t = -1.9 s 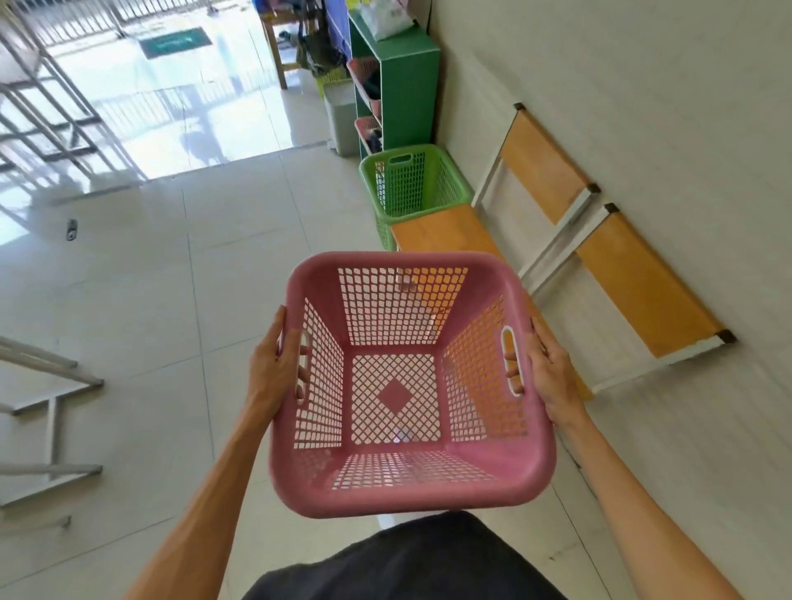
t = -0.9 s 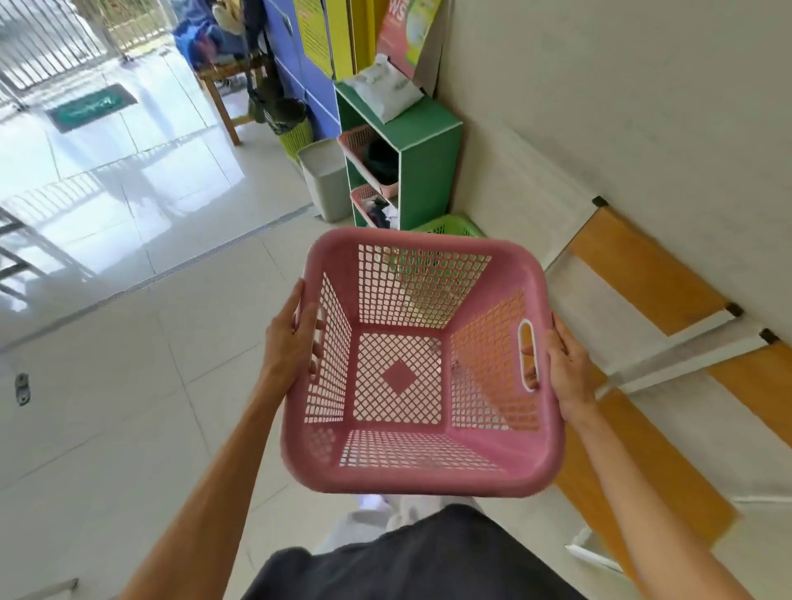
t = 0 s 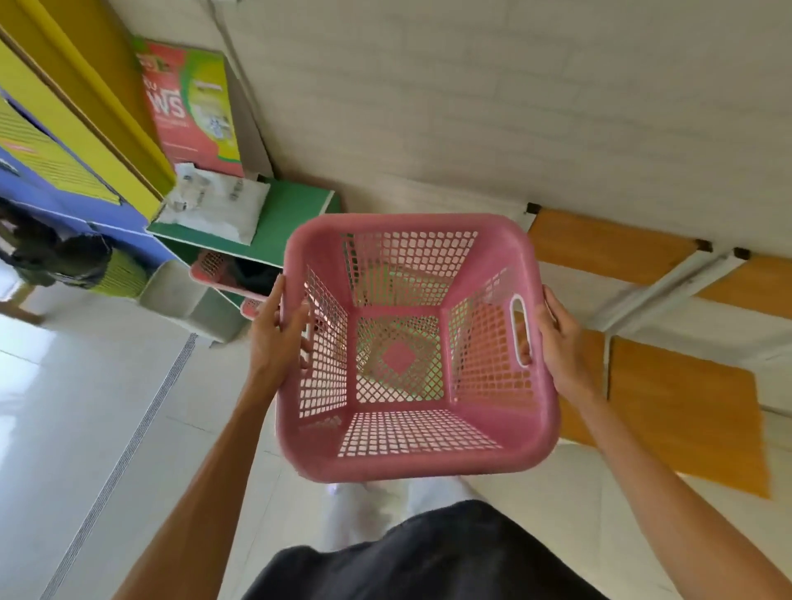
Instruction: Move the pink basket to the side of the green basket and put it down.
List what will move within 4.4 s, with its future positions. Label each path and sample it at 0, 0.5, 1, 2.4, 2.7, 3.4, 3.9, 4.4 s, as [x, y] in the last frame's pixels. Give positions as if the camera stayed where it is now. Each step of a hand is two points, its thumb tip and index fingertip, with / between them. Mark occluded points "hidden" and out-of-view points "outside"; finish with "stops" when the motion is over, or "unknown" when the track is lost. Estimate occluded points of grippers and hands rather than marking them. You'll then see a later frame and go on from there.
pink plastic laundry basket: [408, 350] [397, 312] [403, 318] [401, 339] stops
left hand: [306, 306]/[280, 272] [323, 258]/[317, 223] [338, 278]/[330, 255] [349, 314]/[350, 290] [351, 310]/[352, 288] [356, 318]/[354, 291] [342, 305]/[349, 277] [488, 276]/[507, 245]
right hand: [538, 303]/[530, 283] [496, 321]/[516, 310] [476, 330]/[499, 308] [458, 346]/[467, 327] [457, 346]/[466, 326] [428, 348]/[450, 337] [422, 317]/[440, 337] [631, 400]/[652, 416]

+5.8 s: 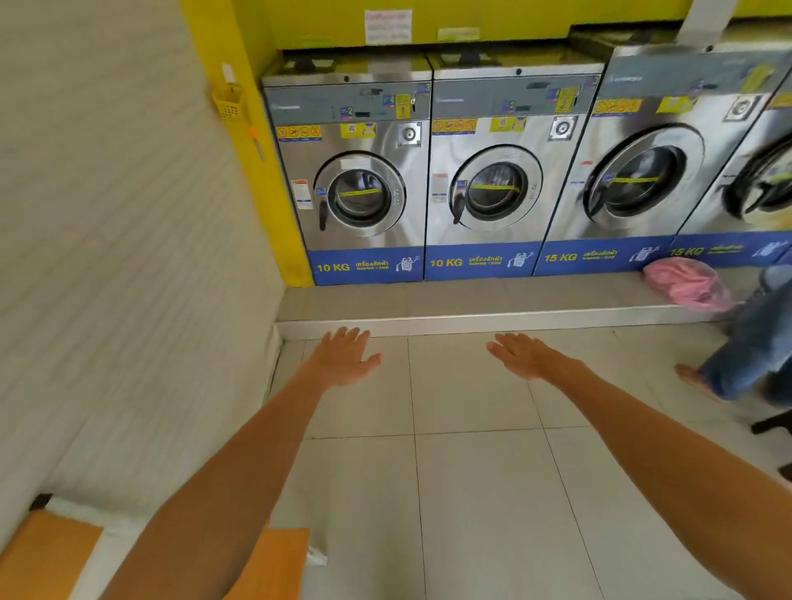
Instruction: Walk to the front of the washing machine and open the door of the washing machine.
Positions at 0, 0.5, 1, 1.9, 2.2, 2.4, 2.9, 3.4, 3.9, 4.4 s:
round steel washing machine door: [496, 188] [496, 188] [496, 188] [496, 188] [496, 188] [499, 187] [501, 189] [506, 196] [526, 210] [526, 210]
left hand: [379, 355]/[365, 330] [415, 249]/[402, 239] [429, 195]/[421, 187] [437, 166]/[447, 151] [438, 165]/[451, 147] [438, 169]/[451, 148] [437, 163]/[451, 148] [437, 167]/[451, 147] [438, 176]/[448, 150] [445, 170]/[452, 147]
right hand: [492, 345]/[499, 333] [499, 242]/[506, 241] [481, 193]/[488, 196] [465, 200]/[474, 202] [459, 207]/[468, 207] [454, 208]/[460, 211] [457, 213]/[460, 213] [478, 228]/[478, 224] [516, 243]/[516, 240] [516, 243]/[520, 238]

